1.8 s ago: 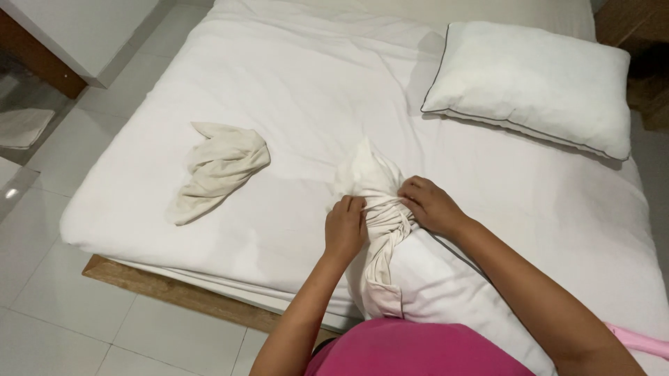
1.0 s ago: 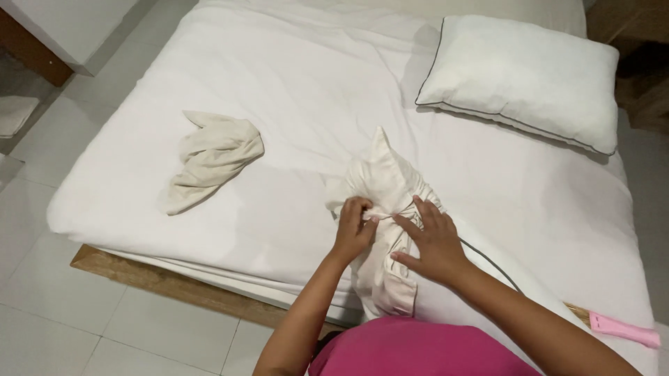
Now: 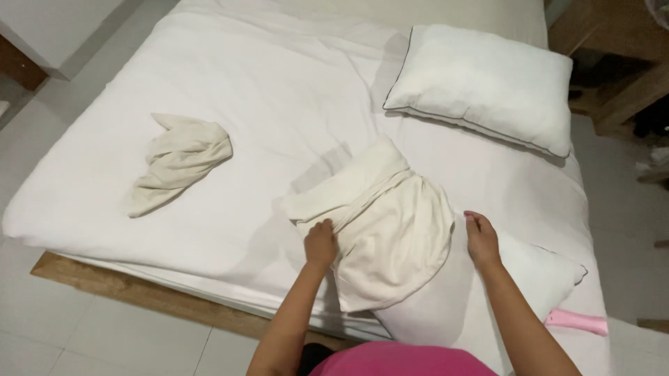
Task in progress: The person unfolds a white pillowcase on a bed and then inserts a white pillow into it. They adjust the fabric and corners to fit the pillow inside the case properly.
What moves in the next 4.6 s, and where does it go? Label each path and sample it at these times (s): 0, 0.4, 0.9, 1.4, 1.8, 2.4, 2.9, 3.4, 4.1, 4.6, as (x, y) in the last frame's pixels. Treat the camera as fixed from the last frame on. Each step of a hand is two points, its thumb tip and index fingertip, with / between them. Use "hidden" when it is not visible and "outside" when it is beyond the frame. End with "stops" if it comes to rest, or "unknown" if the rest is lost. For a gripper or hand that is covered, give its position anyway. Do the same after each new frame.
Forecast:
cream-white pillowcase: (378, 225) (370, 218) (380, 212) (373, 218) (373, 222) (351, 215) (312, 230) (299, 242) (299, 219) (314, 221)
white pillow with dark piping: (455, 272) (442, 259) (448, 253) (442, 259) (435, 268) (402, 294) (371, 299) (351, 300) (344, 270) (352, 278)
left hand: (336, 238)/(330, 226) (319, 233)/(317, 230) (323, 223)/(322, 224) (333, 252)/(323, 245) (326, 252)/(323, 250) (339, 203)/(334, 202) (261, 218)/(257, 209) (257, 222)/(259, 223) (276, 231)/(277, 230) (302, 248)/(301, 250)
right hand: (466, 220)/(465, 214) (365, 283)/(369, 237) (377, 268)/(384, 225) (383, 267)/(381, 238) (385, 322)/(383, 276) (406, 263)/(411, 245) (378, 267)/(373, 229) (284, 232)/(285, 211) (308, 229)/(313, 224) (327, 226)/(314, 215)

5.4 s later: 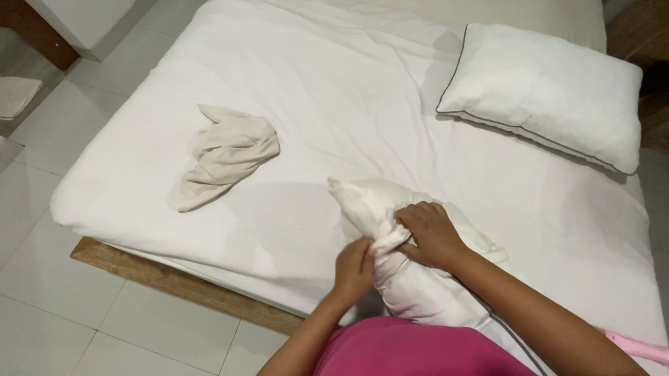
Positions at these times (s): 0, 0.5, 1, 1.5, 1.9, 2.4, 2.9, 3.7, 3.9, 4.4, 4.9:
cream-white pillowcase: (395, 225) (390, 218) (366, 226) (376, 230) (387, 229) (393, 205) (420, 201) (417, 188) (411, 186) (417, 230) (400, 249)
white pillow with dark piping: (439, 290) (449, 288) (428, 291) (435, 296) (444, 289) (461, 290) (514, 270) (512, 246) (498, 237) (505, 248) (492, 255)
left hand: (373, 249)/(373, 244) (406, 241)/(397, 226) (369, 239)/(348, 234) (362, 248)/(358, 241) (380, 250)/(379, 250) (376, 227)/(377, 213) (418, 225)/(414, 224) (404, 225)/(395, 217) (399, 215)/(393, 215) (448, 256)/(438, 264) (403, 217)/(398, 202)
right hand: (398, 247)/(398, 220) (413, 241)/(410, 227) (382, 204)/(373, 199) (398, 220)/(400, 223) (383, 265)/(381, 242) (404, 249)/(421, 207) (443, 235)/(473, 197) (485, 215)/(503, 200) (481, 224)/(499, 205) (458, 232)/(451, 236) (445, 254)/(444, 260)

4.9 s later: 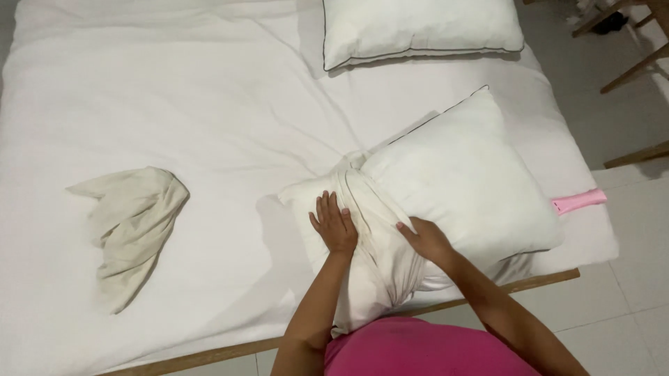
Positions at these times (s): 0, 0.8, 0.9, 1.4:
cream-white pillowcase: (358, 240) (375, 240) (375, 241) (376, 206)
white pillow with dark piping: (439, 204) (447, 204) (451, 205) (444, 180)
left hand: (345, 209)/(334, 195) (326, 180)/(323, 181) (328, 175)/(321, 178) (360, 116)/(348, 147)
right hand: (398, 225)/(401, 227) (422, 219)/(428, 233) (423, 222)/(428, 237) (436, 184)/(430, 192)

